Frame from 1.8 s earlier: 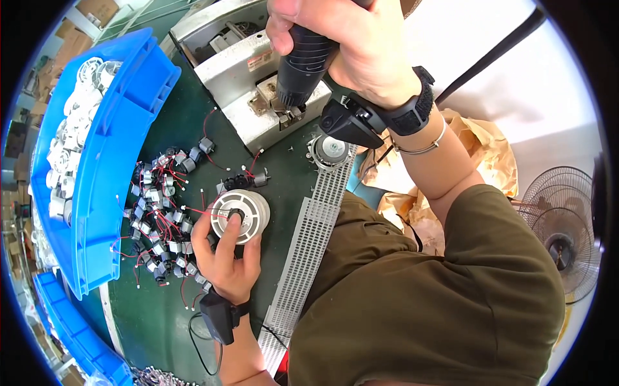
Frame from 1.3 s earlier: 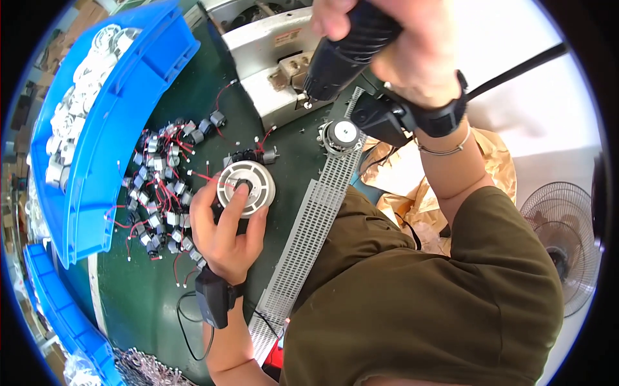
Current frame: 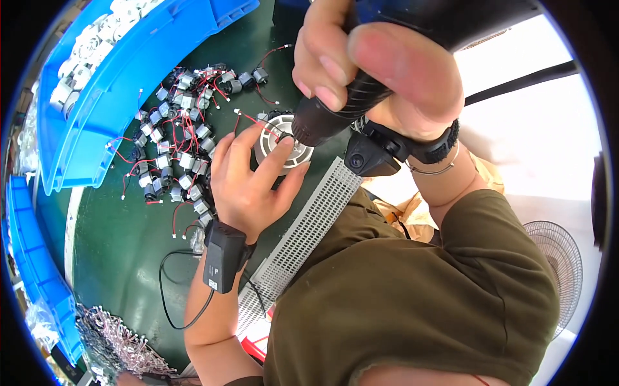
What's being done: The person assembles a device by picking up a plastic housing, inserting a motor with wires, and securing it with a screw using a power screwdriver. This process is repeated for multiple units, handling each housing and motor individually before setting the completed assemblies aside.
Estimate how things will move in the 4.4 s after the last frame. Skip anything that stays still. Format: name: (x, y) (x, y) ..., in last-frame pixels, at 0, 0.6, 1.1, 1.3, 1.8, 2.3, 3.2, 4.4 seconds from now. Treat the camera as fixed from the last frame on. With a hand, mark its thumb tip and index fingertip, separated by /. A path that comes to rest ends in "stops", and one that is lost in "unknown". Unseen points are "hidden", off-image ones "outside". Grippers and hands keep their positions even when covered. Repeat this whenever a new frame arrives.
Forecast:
black power screwdriver: (387, 63) (314, 5) outside hidden hidden hidden hidden hidden
white round housing with motor: (286, 141) (78, 196) (80, 286) (80, 286) hidden hidden hidden hidden
small motor with red wires: hidden hidden hidden hidden (228, 118) (250, 122) (305, 123) (307, 133)
left hand: (296, 166)/(286, 142) (100, 184)/(84, 184) (199, 153)/(183, 153) (179, 146)/(169, 147) unknown

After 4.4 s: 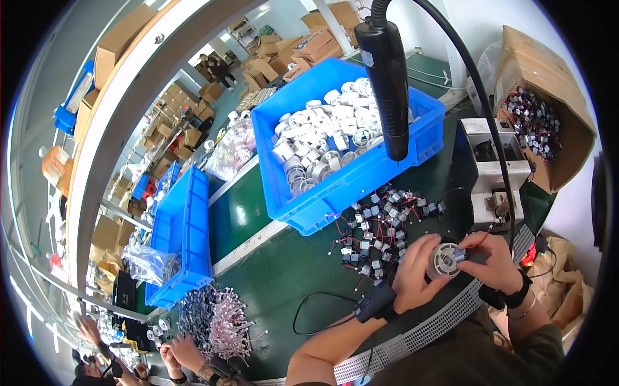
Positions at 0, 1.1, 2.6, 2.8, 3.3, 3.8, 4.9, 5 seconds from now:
small motor with red wires: (460, 255) (468, 249) (472, 246) (483, 238) (485, 229) hidden hidden hidden
left hand: (443, 274)/(439, 240) (318, 314)/(420, 318) (342, 306)/(407, 301) (429, 340)/(464, 324) (354, 378)/(375, 352) (373, 341)/(385, 286) (270, 308)/(362, 291) (274, 306)/(366, 285)
right hand: (460, 268)/(462, 248) (466, 262)/(469, 242) (472, 259)/(474, 238) (486, 249)/(486, 230) (481, 242)/(480, 224) (482, 241)/(480, 227) (473, 254)/(477, 234) (473, 253)/(477, 233)

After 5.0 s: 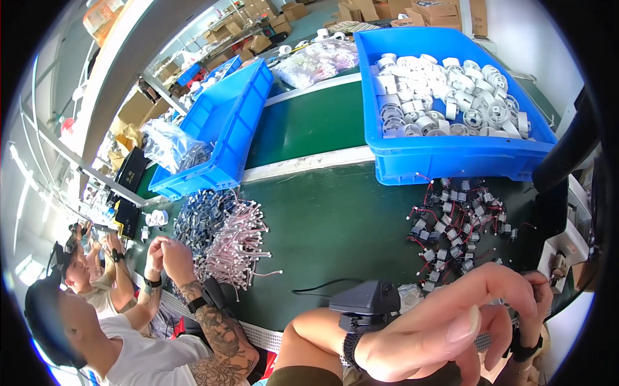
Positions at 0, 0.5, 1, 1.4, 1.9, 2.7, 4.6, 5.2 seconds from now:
small motor with red wires: hidden hidden hidden (523, 288) (517, 283) (508, 290) (492, 284) (490, 284)
left hand: (471, 306)/(529, 299) (443, 338)/(519, 302) (432, 361)/(519, 299) (466, 279)/(516, 264) (484, 309)/(511, 267) (492, 308)/(506, 267) (479, 299)/(498, 287) (477, 301)/(496, 287)
right hand: (515, 296)/(525, 280) (517, 294)/(526, 278) (522, 291)/(530, 275) (517, 296)/(528, 278) (515, 296)/(522, 277) (510, 300)/(516, 288) unknown

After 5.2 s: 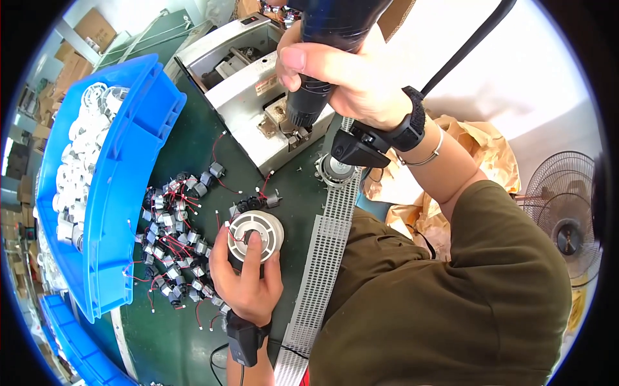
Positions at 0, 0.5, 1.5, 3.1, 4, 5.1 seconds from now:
black power screwdriver: (327, 53) (298, 45) (270, 139) (276, 137) (274, 144) (248, 54)
white round plastic housing: (252, 237) (252, 240) (251, 240) (249, 242) (249, 245) (121, 329)
small motor with red wires: (251, 236) (251, 239) (255, 227) (255, 226) (256, 226) (124, 314)
left hand: (270, 253)/(256, 234) (268, 255)/(251, 242) (274, 246)/(255, 233) (271, 245)/(256, 233) (265, 246)/(253, 232) (137, 314)/(118, 312)
right hand: (287, 58)/(287, 62) (262, 72)/(250, 24) (186, 212)/(142, 116) (192, 233)/(142, 140) (186, 246)/(158, 208) (71, 160)/(83, 113)

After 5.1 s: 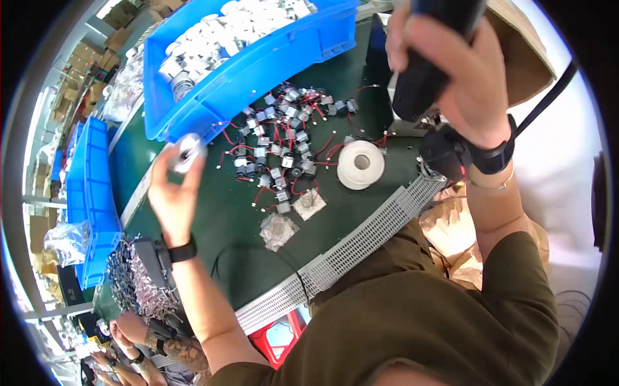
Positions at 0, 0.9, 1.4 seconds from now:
black power screwdriver: (435, 48) (277, 3) (277, 3)
white round plastic housing: (187, 152) (149, 203) hidden
small motor with red wires: hidden (274, 112) (322, 132)
left hand: (198, 161)/(180, 149) (259, 106)/(257, 105) (196, 75)/(199, 65)
right hand: (400, 11)/outside (270, 132)/(263, 107) (326, 153)/(311, 125)

